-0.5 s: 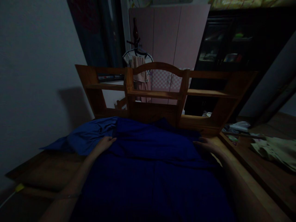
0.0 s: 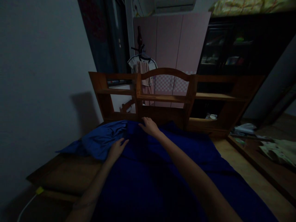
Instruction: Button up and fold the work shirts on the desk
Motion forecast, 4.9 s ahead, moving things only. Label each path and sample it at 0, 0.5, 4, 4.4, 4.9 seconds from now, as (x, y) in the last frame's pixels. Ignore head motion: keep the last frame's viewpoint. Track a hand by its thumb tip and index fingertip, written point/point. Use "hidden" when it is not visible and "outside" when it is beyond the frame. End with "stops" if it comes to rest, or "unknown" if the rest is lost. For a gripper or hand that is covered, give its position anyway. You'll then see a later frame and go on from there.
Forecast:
dark blue work shirt with Anji logo: (166, 170) (170, 167) (167, 153) (168, 153) (165, 153)
left hand: (129, 140)/(127, 141) (125, 138)/(126, 143) (141, 135)/(141, 130) (155, 129)/(154, 123) (168, 140)/(167, 132)
right hand: (141, 125)/(143, 119) (130, 117)/(131, 117) (204, 136)/(204, 132) (200, 139)/(207, 133) (195, 141)/(192, 132)

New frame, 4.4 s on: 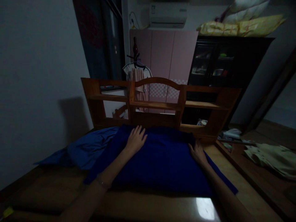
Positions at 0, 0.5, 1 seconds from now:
left hand: (147, 136)/(146, 129) (160, 146)/(159, 139) (173, 206)/(180, 185)
right hand: (190, 144)/(196, 139) (185, 147)/(183, 139) (188, 149)/(189, 142)

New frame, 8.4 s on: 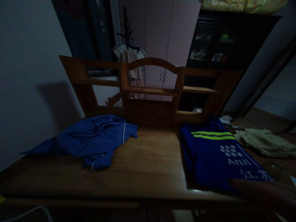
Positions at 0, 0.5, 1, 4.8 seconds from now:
lighter blue work shirt with neon stripes: (92, 139) (92, 139) (92, 139) (142, 140)

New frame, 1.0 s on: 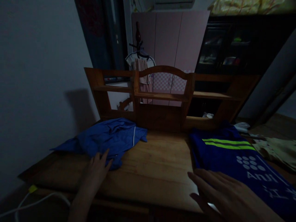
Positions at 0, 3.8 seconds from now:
lighter blue work shirt with neon stripes: (107, 139) (152, 144)
left hand: (116, 157)/(114, 151) (127, 145)/(129, 141)
right hand: (204, 189)/(193, 186) (208, 144)/(212, 129)

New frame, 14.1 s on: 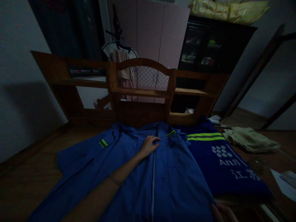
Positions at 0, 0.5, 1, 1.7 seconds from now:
left hand: (160, 144)/(161, 140) (157, 143)/(162, 137) (165, 146)/(158, 139) (146, 135)/(150, 135)

